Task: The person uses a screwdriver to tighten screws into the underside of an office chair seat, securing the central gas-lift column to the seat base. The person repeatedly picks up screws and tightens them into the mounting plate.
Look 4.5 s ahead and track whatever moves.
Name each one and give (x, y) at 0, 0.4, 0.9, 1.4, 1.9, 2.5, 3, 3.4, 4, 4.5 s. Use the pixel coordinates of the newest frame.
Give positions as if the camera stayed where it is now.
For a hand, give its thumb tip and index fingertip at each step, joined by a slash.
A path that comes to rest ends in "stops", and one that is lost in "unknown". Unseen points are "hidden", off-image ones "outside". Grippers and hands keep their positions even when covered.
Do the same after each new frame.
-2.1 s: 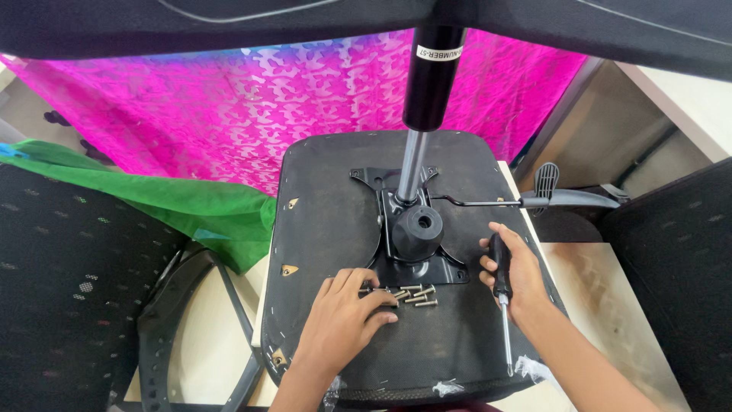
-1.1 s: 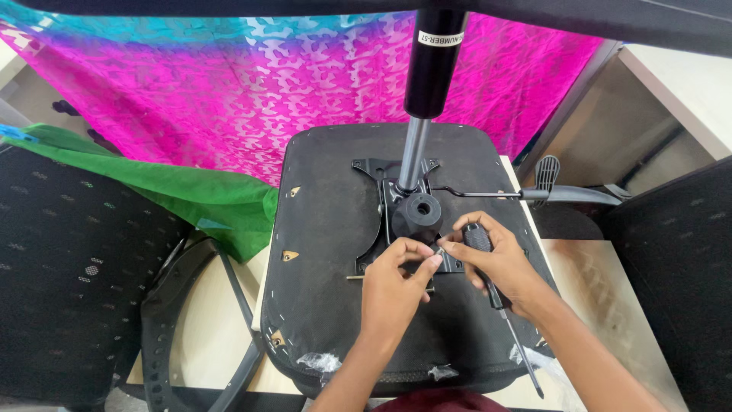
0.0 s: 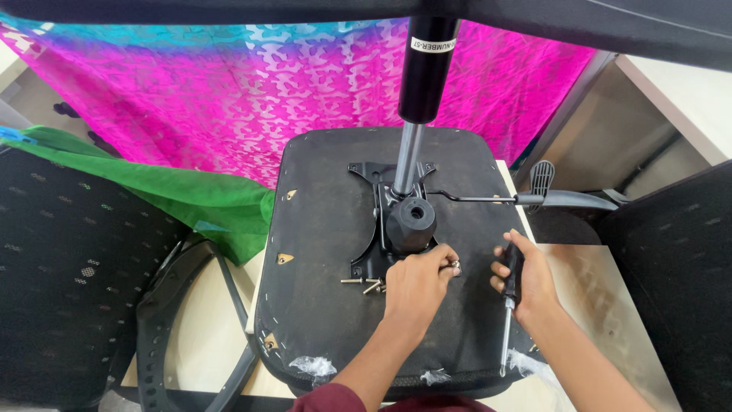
black-handled screwdriver: (510, 302) (507, 302) (506, 246) (498, 234) (483, 231) stops
left hand: (457, 268)/(452, 262) (462, 269)/(459, 261) (460, 267)/(457, 260) (459, 267)/(454, 260) (456, 264)/(453, 256) (454, 265)/(452, 258) (452, 266)/(450, 259) (457, 269)/(453, 263) (456, 267)/(452, 258) (498, 244)/(472, 205)
right hand: (513, 234)/(508, 239) (509, 233)/(504, 239) (557, 186)/(557, 177) (536, 184)/(553, 178) (499, 190)/(512, 167) (511, 191)/(504, 165) (489, 184)/(495, 166) (487, 182)/(499, 167) (501, 188)/(499, 166) (482, 192)/(490, 174)

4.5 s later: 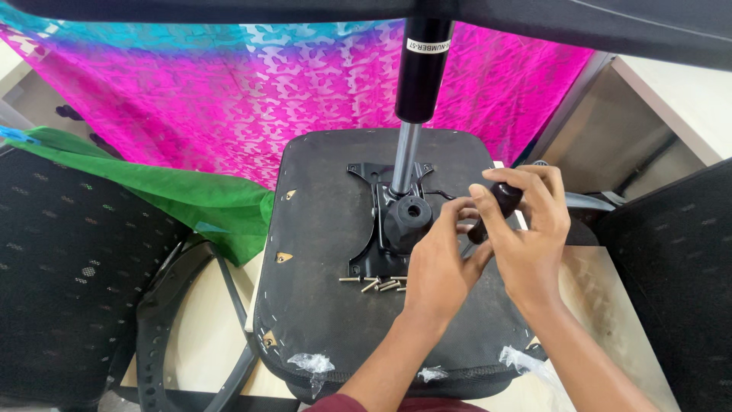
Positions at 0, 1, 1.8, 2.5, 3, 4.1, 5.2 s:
right hand: (480, 191)/(488, 174) (513, 190)/(500, 166) (506, 191)/(498, 174) (490, 189)/(494, 171) (511, 190)/(498, 173) (484, 196)/(489, 179) (500, 198)/(495, 175)

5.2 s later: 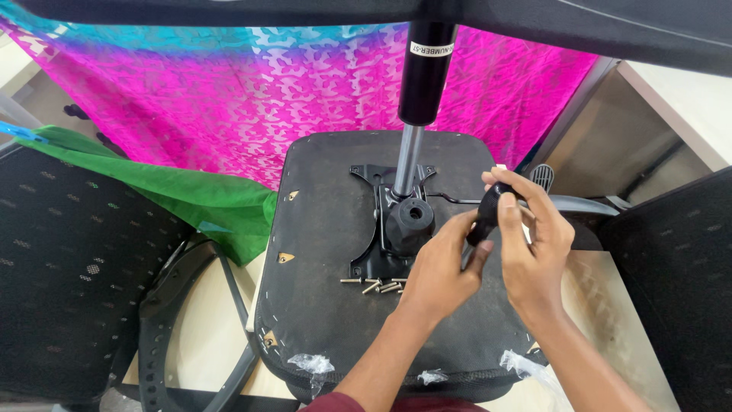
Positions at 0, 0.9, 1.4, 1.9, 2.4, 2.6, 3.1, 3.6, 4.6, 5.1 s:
left hand: (491, 244)/(481, 210) (493, 257)/(478, 216) (493, 248)/(477, 221) (488, 245)/(480, 223) (488, 248)/(482, 211) (491, 247)/(473, 220) (489, 243)/(477, 220) (490, 242)/(482, 211) (500, 251)/(470, 199) (494, 248)/(470, 219)
right hand: (503, 200)/(498, 178) (486, 195)/(494, 178) (489, 199)/(497, 182) (507, 199)/(496, 181) (501, 202)/(495, 184) (486, 205)/(492, 185) (498, 203)/(493, 177) (516, 205)/(505, 177) (498, 197)/(498, 175) (487, 204)/(497, 183)

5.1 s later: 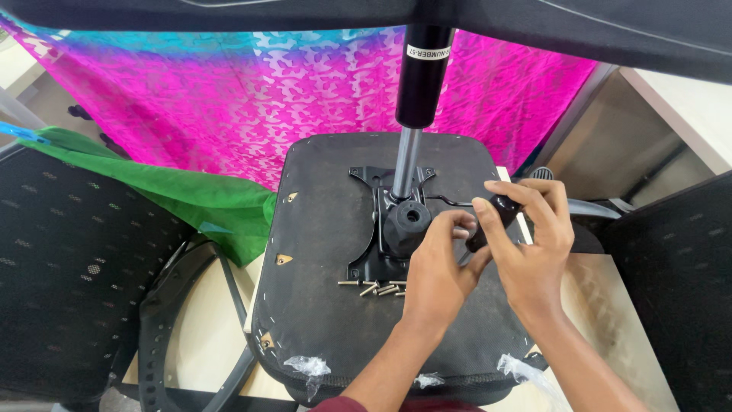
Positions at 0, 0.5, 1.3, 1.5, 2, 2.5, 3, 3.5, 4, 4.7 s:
right hand: (484, 206)/(494, 185) (486, 203)/(492, 183) (485, 199)/(494, 182) (499, 201)/(496, 177) (484, 197)/(490, 177) (481, 205)/(489, 186) (495, 204)/(491, 182) (501, 208)/(492, 180) (488, 199)/(492, 174) (506, 208)/(494, 182)

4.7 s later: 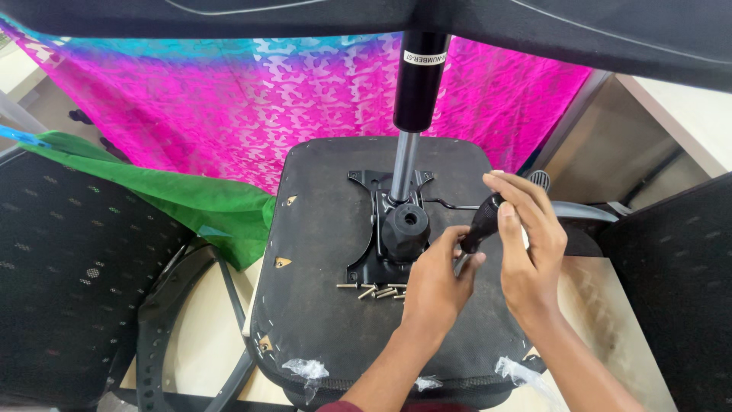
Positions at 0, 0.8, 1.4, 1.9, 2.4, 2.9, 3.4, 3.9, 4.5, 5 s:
left hand: (481, 258)/(465, 231) (450, 289)/(440, 244) (451, 288)/(441, 242) (451, 288)/(441, 243) (451, 289)/(440, 245) (451, 289)/(441, 244) (451, 289)/(441, 246) (453, 288)/(443, 268) stops
right hand: (504, 211)/(492, 185) (486, 200)/(491, 182) (505, 203)/(504, 173) (506, 196)/(501, 171) (499, 193)/(500, 169) (512, 197)/(509, 168) (487, 192)/(504, 181) (510, 193)/(509, 173) (493, 186)/(509, 182) (521, 194)/(519, 167)

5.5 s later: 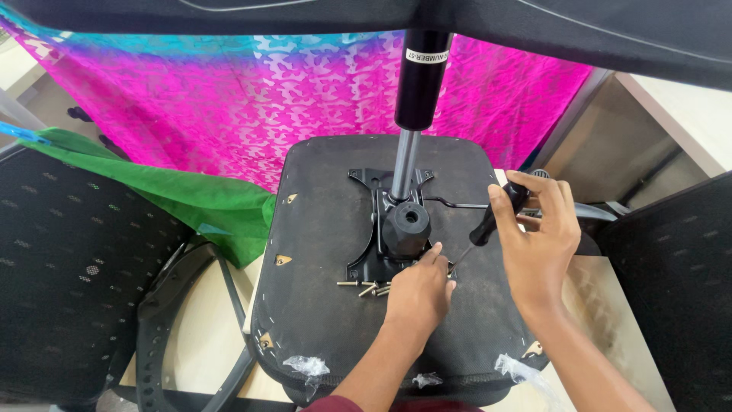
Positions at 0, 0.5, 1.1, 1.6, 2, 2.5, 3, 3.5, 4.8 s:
black-handled screwdriver: (479, 237) (478, 236) (480, 238) (484, 245) (494, 243) (426, 230) (390, 218) (380, 221) (355, 230)
silver screw: (348, 283) (348, 283) (348, 283) (348, 283) (348, 284) (348, 285) (349, 258) (348, 266) (353, 269)
left hand: (451, 285)/(438, 271) (452, 284)/(438, 254) (451, 285)/(438, 269) (447, 283)/(446, 263) (411, 270)/(409, 265) (355, 290)/(347, 285) (348, 267)/(343, 256) (350, 270)/(343, 259) (356, 272)/(348, 266)
right hand: (493, 189)/(507, 178) (502, 196)/(508, 173) (518, 195)/(516, 172) (499, 198)/(513, 194) (521, 185)/(530, 174) (451, 171)/(457, 161) (398, 166)/(401, 156) (386, 170)/(390, 162) (351, 187)/(347, 154)

